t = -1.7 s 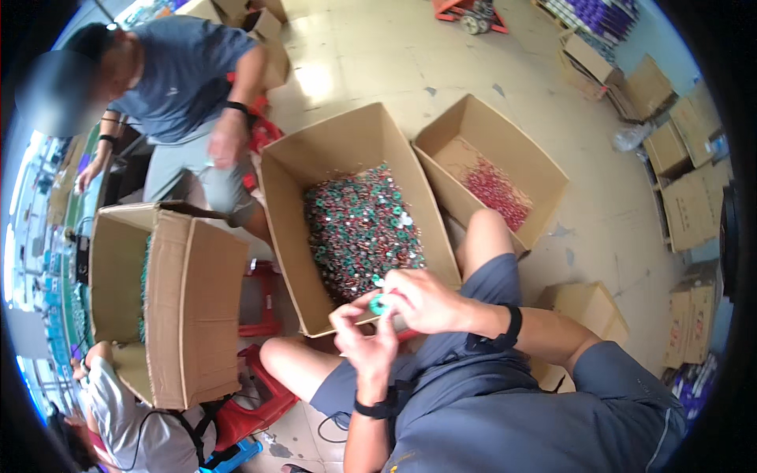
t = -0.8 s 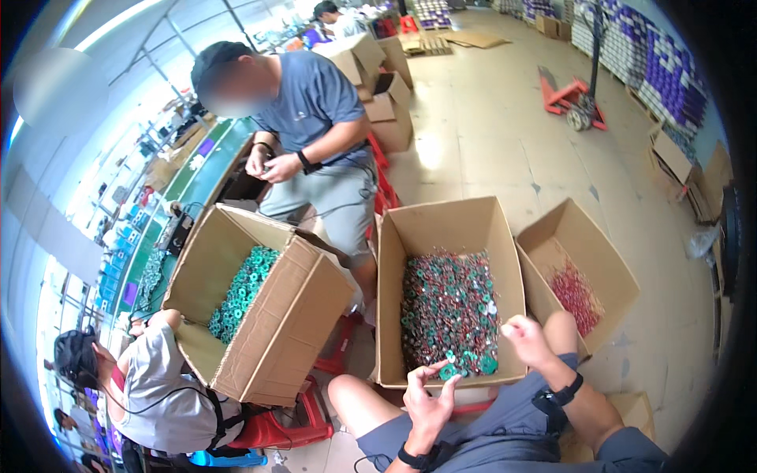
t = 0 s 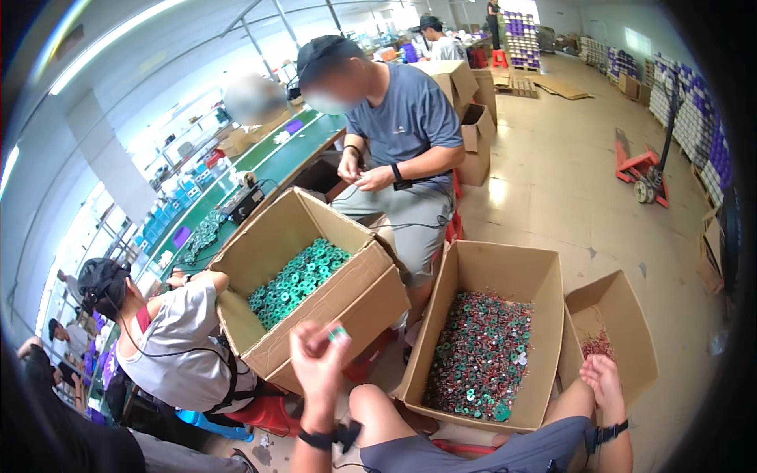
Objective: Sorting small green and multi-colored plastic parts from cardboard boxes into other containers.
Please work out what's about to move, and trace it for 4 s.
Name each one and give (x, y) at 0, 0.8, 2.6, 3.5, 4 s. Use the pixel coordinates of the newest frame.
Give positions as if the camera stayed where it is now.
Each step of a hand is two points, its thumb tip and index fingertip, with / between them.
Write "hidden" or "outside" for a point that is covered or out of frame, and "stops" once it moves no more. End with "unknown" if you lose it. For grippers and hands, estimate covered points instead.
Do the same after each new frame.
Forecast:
left hand: (343, 338)/(318, 327) (280, 286)/(280, 277) (518, 272)/(520, 269) (506, 362)/(506, 358) (483, 359)/(479, 359)
right hand: (596, 356)/(591, 356) (535, 425)/(538, 421) (447, 416)/(447, 415) (451, 408)/(464, 391) (453, 403)/(454, 396)

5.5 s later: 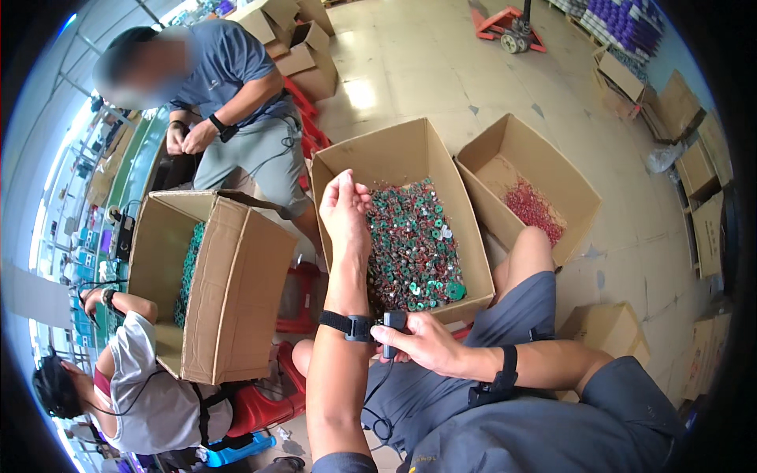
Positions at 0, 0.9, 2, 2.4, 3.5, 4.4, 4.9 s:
left hand: (349, 172)/(356, 172) (496, 283)/(475, 262) (483, 255)/(477, 269) (493, 281)/(481, 290) (481, 293)/(472, 307) (484, 289)/(481, 269) (380, 275)/(376, 276)
right hand: (377, 327)/(380, 344) (458, 145)/(448, 154) (412, 232)/(418, 232) (376, 266)/(383, 265) (431, 167)/(424, 173) (428, 186)/(423, 192) (468, 230)/(474, 218)

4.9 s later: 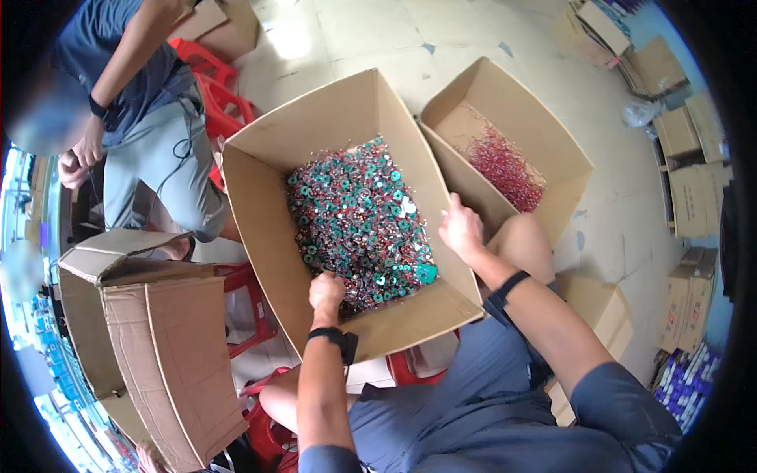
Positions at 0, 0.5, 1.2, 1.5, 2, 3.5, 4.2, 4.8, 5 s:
green ring-shaped coil part: hidden hidden (384, 298) (413, 334) (400, 388) (415, 405) (417, 406) (412, 412) (407, 404)
left hand: (340, 278)/(335, 276) (315, 251)/(312, 259) (397, 329)/(396, 319) (405, 376)/(398, 358) (394, 399)/(394, 374) (429, 409)/(410, 402) (430, 406)/(406, 403) (427, 410)/(376, 407) (420, 404)/(371, 403)
right hand: (446, 220)/(454, 203) (448, 226)/(453, 216) (389, 300)/(386, 317) (413, 351)/(415, 360) (433, 415)/(431, 404) (422, 392)/(428, 392) (425, 389)/(436, 387) (418, 398)/(427, 395) (414, 390)/(424, 389)

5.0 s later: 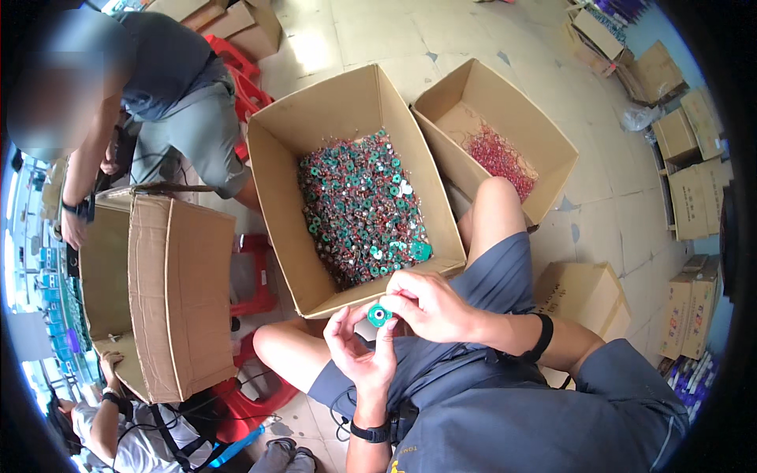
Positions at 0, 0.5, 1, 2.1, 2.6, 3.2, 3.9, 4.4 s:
green ring-shaped coil part: (380, 315) (373, 313) (378, 313) (399, 294) (392, 285) (389, 284) (366, 312) (195, 337)
left hand: (393, 321)/(344, 307) (386, 315)/(336, 299) (388, 322)/(340, 303) (403, 299)/(365, 288) (400, 293)/(366, 285) (393, 291)/(362, 290) (370, 317)/(342, 314) (197, 344)/(183, 327)
right hand: (386, 297)/(396, 301) (380, 295)/(391, 293) (384, 299)/(394, 298) (404, 281)/(411, 283) (403, 269)/(413, 272) (399, 266)/(413, 268) (407, 242)/(415, 246) (499, 132)/(509, 124)

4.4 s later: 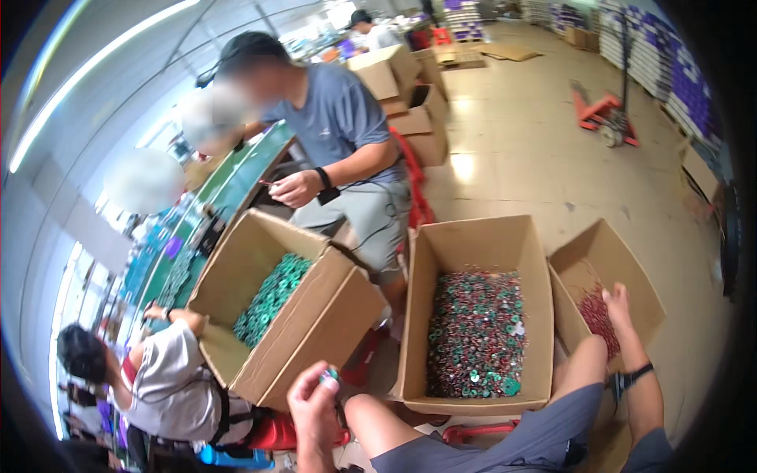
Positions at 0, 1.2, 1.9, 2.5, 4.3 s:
left hand: (331, 382)/(322, 364) (245, 317)/(241, 319) (439, 367)/(437, 359) (443, 372)/(440, 371) (486, 419)/(491, 405)
right hand: (604, 293)/(614, 286) (534, 382)/(541, 377) (516, 395)/(519, 388) (524, 398)/(528, 391) (512, 415)/(514, 414)

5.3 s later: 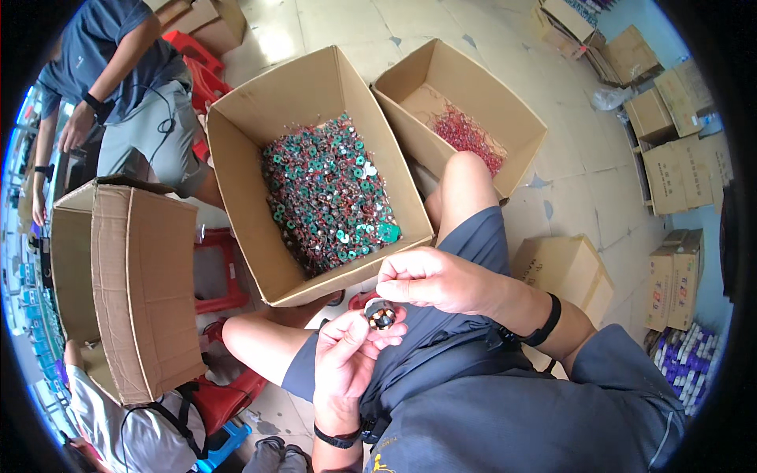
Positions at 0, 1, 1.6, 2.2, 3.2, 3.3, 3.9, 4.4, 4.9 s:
green ring-shaped coil part: (380, 315) (378, 321) (380, 326) (366, 316) (370, 300) (372, 293) (369, 299) (365, 295) (357, 286)
left hand: (355, 322)/(381, 309) (344, 334)/(372, 319) (377, 353)/(367, 312) (388, 323)/(346, 306) (380, 301)/(358, 285) (380, 300)/(359, 285) (379, 305)/(357, 289) (373, 307)/(354, 296) (366, 291)/(342, 275)
right hand: (382, 287)/(384, 301) (379, 293)/(374, 314) (393, 316)/(397, 311) (386, 303)/(391, 295) (374, 277)/(388, 273) (378, 278)/(392, 273) (378, 282)/(393, 278) (379, 282)/(388, 277) (370, 275)/(374, 269)

